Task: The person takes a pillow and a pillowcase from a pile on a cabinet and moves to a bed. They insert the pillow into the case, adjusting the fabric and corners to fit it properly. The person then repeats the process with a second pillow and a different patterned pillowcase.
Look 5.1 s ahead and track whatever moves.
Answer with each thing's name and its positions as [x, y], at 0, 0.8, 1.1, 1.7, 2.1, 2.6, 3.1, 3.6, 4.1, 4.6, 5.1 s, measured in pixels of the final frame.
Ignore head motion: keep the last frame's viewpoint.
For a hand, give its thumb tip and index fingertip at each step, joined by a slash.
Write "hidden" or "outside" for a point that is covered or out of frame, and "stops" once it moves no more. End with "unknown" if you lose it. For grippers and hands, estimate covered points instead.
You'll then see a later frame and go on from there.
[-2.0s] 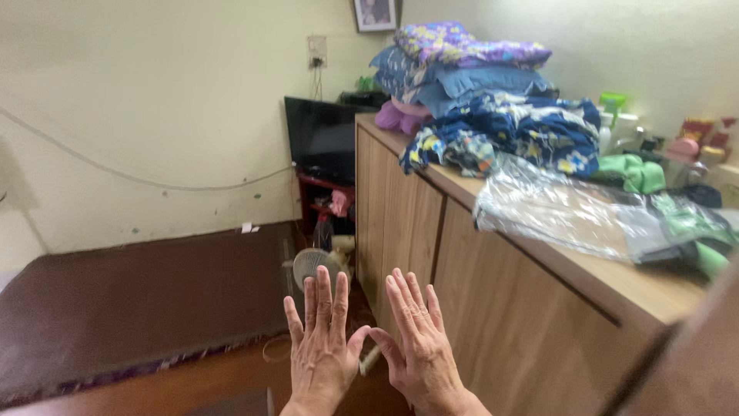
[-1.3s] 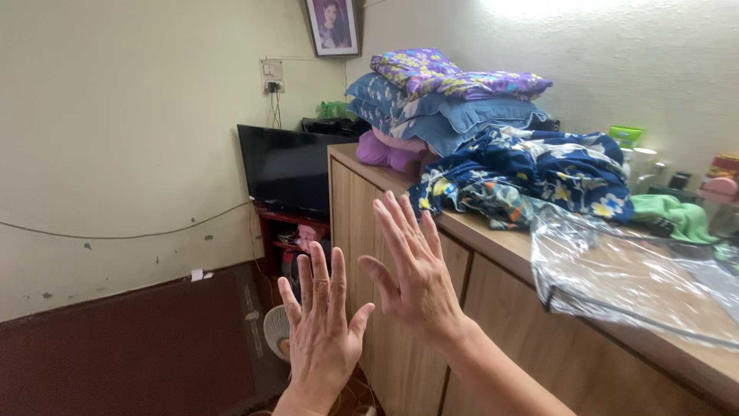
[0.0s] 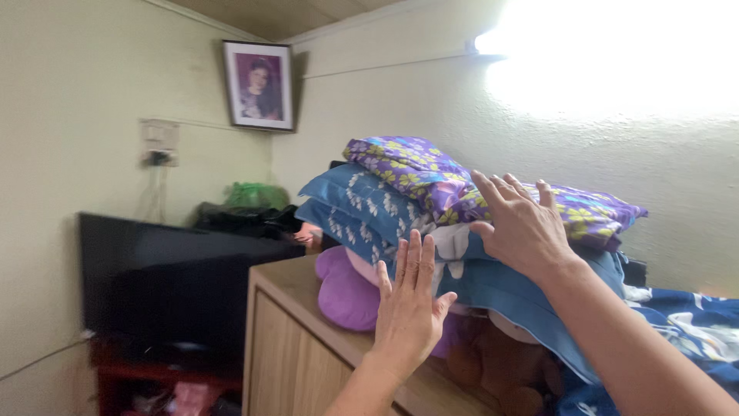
purple floral cloth: [473, 191] [403, 162] [433, 165] [626, 260] [651, 285] [425, 183] stops
blue floral pillow: [445, 231] [445, 231] [445, 231] [445, 231] [445, 231] [445, 231] [459, 176] [433, 151] [373, 203] [367, 212] [354, 221]
blue floral pillow: [462, 283] [462, 283] [462, 283] [462, 283] [462, 283] [462, 283] [432, 200] [411, 179] [416, 295] [452, 330] [383, 315]
left hand: [453, 297]/[426, 237] [421, 204]/[402, 160] [403, 194]/[384, 144] [583, 281]/[624, 270] [684, 312]/[735, 298] [446, 195]/[447, 183] [393, 200]/[401, 160] [368, 139]/[339, 169] [293, 207]/[278, 213] [276, 230]/[269, 241] [276, 235]/[268, 247]
right hand: [474, 226]/[473, 167] [525, 192]/[528, 178] [593, 171]/[600, 164] outside outside [452, 214]/[451, 150] [452, 206]/[443, 155] [429, 133]/[436, 142] [329, 235]/[326, 229] [309, 248]/[311, 226] [415, 161]/[455, 181]

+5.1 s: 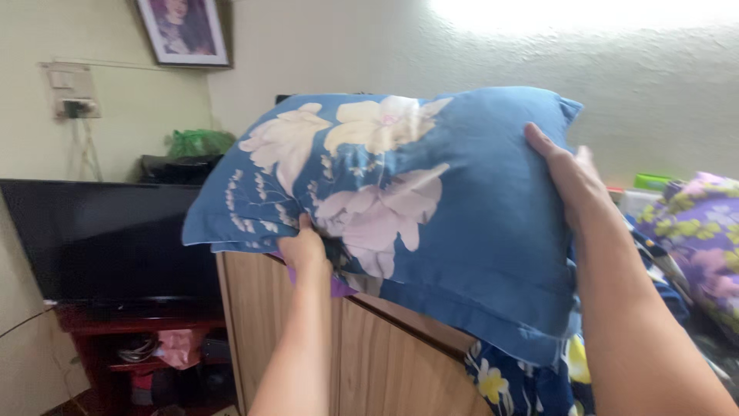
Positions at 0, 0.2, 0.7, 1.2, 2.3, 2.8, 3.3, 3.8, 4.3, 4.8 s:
blue floral pillow: [398, 191] [396, 189] [366, 263] [346, 293] [334, 414] outside outside stops
blue floral pillow: [439, 314] [432, 309] [522, 213] [447, 179] [383, 359] outside hidden hidden hidden hidden
fish-patterned pillowcase: outside outside outside outside outside outside outside outside outside [633, 147]
left hand: [306, 215]/[294, 226] [376, 191]/[290, 190] [396, 348]/[408, 290] [391, 398]/[373, 381] outside outside outside [473, 226]/[470, 183] [564, 178]/[566, 133] [606, 171]/[604, 133]
right hand: [527, 130]/[566, 156] [516, 139]/[538, 161] [464, 232]/[460, 234] [422, 305]/[408, 271] [272, 359]/[240, 337] outside [322, 390]/[296, 375] [498, 213]/[490, 185] [582, 155]/[581, 135] [661, 177]/[656, 156]

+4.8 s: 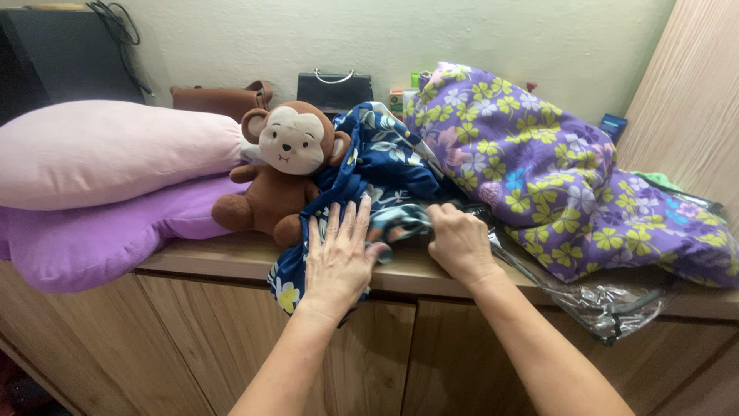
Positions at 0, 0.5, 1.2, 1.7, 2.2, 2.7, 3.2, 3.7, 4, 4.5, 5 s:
fish-patterned pillowcase: [404, 222] [416, 191] [419, 250] [429, 240] [430, 223] outside hidden hidden hidden hidden hidden
left hand: [382, 246]/[365, 193] [384, 254]/[346, 182] [363, 215]/[390, 186] [350, 201]/[367, 201] [282, 275]/[301, 259] outside unknown
right hand: [442, 232]/[430, 203] [465, 139]/[468, 132] [477, 246]/[469, 170] [449, 237]/[478, 189] [532, 183]/[520, 173] outside unknown

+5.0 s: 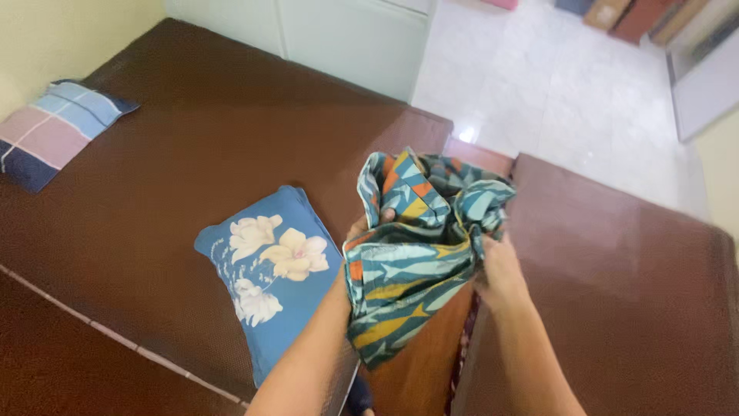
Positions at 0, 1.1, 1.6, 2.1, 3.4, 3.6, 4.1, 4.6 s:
blue floral pillow: [277, 277] [277, 277] [277, 277] [291, 233] [316, 136] [328, 110] [335, 22] [334, 89]
fish-patterned pillowcase: [418, 245] [376, 180] stops
left hand: [401, 206]/[412, 206] [308, 204]/[293, 199] [307, 254]/[296, 250] [324, 266]/[301, 246] outside outside outside outside
right hand: [482, 228]/[489, 205] [383, 204]/[382, 203] [330, 247]/[343, 239] [321, 233]/[325, 238] outside outside outside outside

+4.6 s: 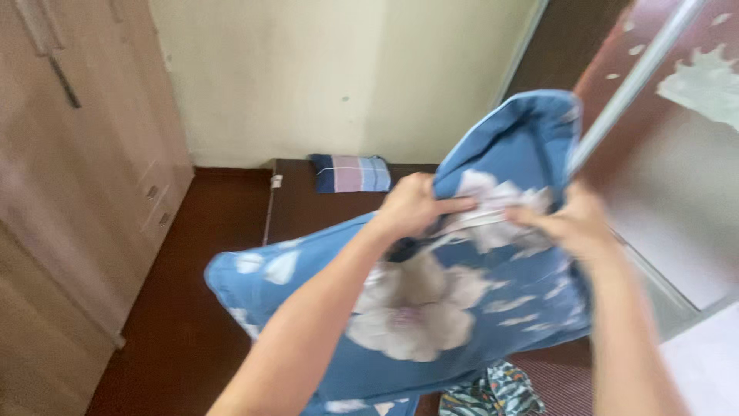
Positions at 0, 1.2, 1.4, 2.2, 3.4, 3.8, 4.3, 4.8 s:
blue floral pillow: [439, 283] [448, 258] [468, 225] [465, 234] [445, 295] [529, 328] [518, 324] [503, 319]
left hand: [477, 203]/[457, 194] [415, 217]/[442, 189] [374, 198]/[379, 170] [355, 149]/[358, 142] [436, 215]/[435, 193] [498, 233]/[488, 233] [512, 251]/[505, 248] [499, 232]/[488, 228]
right hand: [507, 213]/[538, 175] [483, 159]/[510, 176] [553, 99]/[572, 95] [626, 137]/[733, 89] [439, 217]/[432, 221] [525, 248]/[537, 254] [506, 257]/[497, 259] [500, 270]/[496, 274]

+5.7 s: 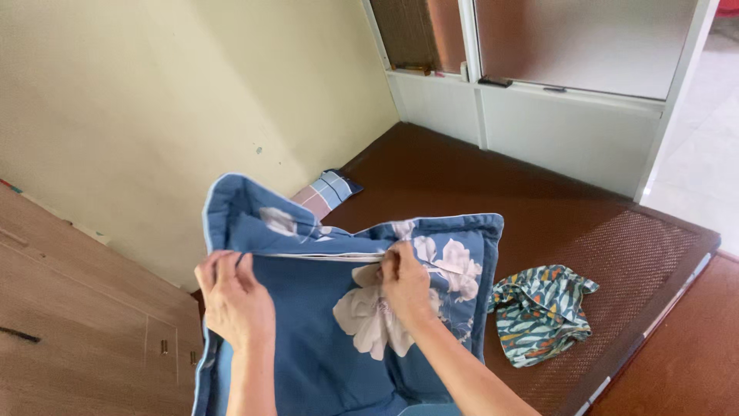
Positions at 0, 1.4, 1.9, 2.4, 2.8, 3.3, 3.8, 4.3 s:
blue floral pillow: [346, 312] [396, 287] [417, 281] [377, 307] [345, 330] [346, 341] [332, 333] [309, 329]
left hand: [244, 255]/[238, 254] [352, 292]/[344, 275] [371, 272]/[372, 261] [368, 262]/[365, 260] [284, 286]/[264, 257] [292, 295]/[297, 282] [282, 309]/[273, 299] [221, 305]/[206, 312]
right hand: [386, 254]/[390, 251] [394, 236]/[394, 233] [385, 250]/[387, 245] [383, 259]/[370, 222] [330, 249]/[319, 240] [313, 279]/[307, 255] [331, 273]/[314, 262] [311, 276]/[303, 272]

